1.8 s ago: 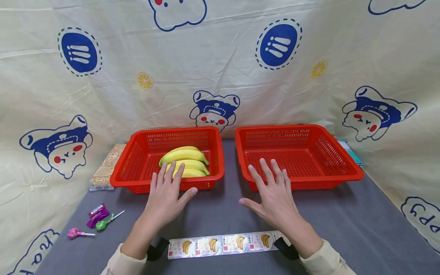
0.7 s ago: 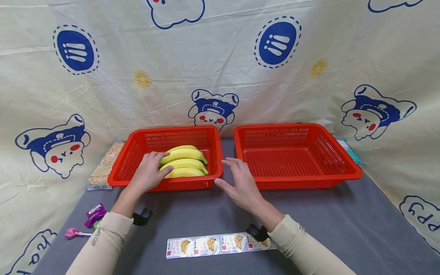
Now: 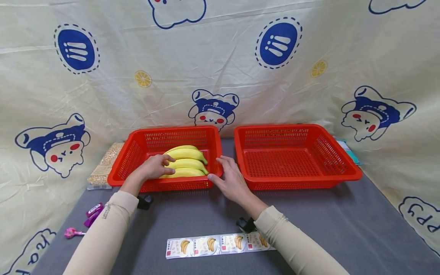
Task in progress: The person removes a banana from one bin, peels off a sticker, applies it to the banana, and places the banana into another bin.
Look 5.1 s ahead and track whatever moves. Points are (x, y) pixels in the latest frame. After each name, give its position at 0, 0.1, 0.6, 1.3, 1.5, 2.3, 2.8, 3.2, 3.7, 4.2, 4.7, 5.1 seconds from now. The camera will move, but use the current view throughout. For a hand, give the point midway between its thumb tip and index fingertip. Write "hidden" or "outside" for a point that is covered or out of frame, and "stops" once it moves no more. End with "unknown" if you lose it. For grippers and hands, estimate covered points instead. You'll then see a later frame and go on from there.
yellow banana with green stem: (184, 173) (184, 173) (183, 173) (184, 173) (183, 173) (177, 155) (178, 176) (195, 206) (216, 207) (228, 203) stops
left hand: (184, 166) (183, 167) (184, 171) (184, 174) (183, 173) (171, 159) (170, 182) (187, 209) (210, 210) (223, 204) (224, 201) (228, 203)

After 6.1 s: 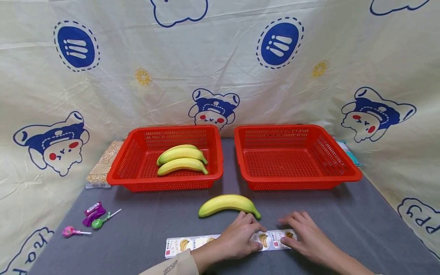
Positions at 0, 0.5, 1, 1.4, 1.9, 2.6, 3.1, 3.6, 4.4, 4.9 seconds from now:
white sticker with banana picture: (284, 239) (284, 239) (284, 239) (284, 240) (284, 239) (284, 241) (284, 233) (266, 218) (244, 212) (234, 208)
left hand: (270, 236) (271, 240) (270, 240) (271, 240) (270, 240) (270, 239) (270, 237) (261, 221) (244, 212) (233, 205)
right hand: (285, 230) (291, 235) (292, 236) (293, 240) (292, 236) (295, 239) (293, 229) (276, 217) (253, 214) (247, 203)

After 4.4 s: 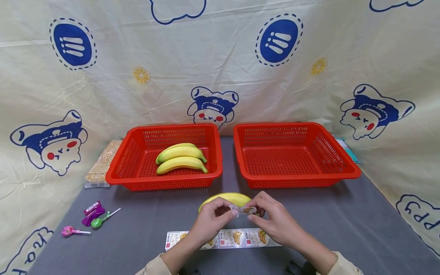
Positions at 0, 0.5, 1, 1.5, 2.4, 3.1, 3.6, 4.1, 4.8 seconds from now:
white sticker with banana picture: (244, 210) (234, 206) (232, 200) (230, 199) (230, 198) (229, 201) stops
left hand: (244, 210) (233, 203) (232, 197) (229, 197) (228, 196) (229, 197) (230, 201) stops
right hand: (253, 212) (247, 201) (244, 198) (244, 198) (244, 196) (245, 198) (240, 201) stops

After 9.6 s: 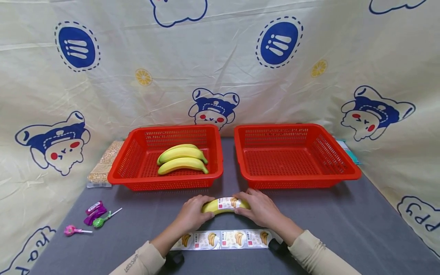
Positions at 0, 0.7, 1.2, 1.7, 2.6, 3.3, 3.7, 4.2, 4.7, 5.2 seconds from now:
yellow banana with green stem: (228, 205) (225, 206) (226, 207) (226, 207) (236, 196) (281, 158) (288, 157) (282, 165) (279, 172) (279, 174)
white sticker with banana picture: (229, 202) (227, 204) (227, 204) (227, 204) (234, 194) (279, 155) (285, 155) (281, 162) (280, 170) (279, 172)
left hand: (223, 206) (216, 208) (217, 208) (217, 208) (224, 197) (266, 160) (275, 160) (274, 167) stops
right hand: (242, 203) (241, 203) (277, 194) (304, 183) (307, 179) stops

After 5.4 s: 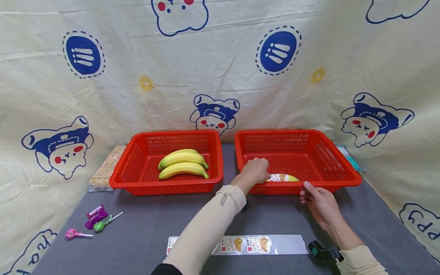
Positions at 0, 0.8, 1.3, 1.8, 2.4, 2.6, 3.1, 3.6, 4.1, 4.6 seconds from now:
yellow banana with green stem: (184, 168) (184, 168) (184, 168) (184, 168) (184, 168) (184, 167) (185, 168) (186, 170) (185, 169) (183, 155)
left hand: (274, 173) (260, 169) (220, 172) (187, 163) (180, 163) (182, 165) (183, 167) (187, 170) (185, 167) (177, 159)
right hand: (308, 185) (281, 193) (248, 190) (227, 176) (221, 169) stops

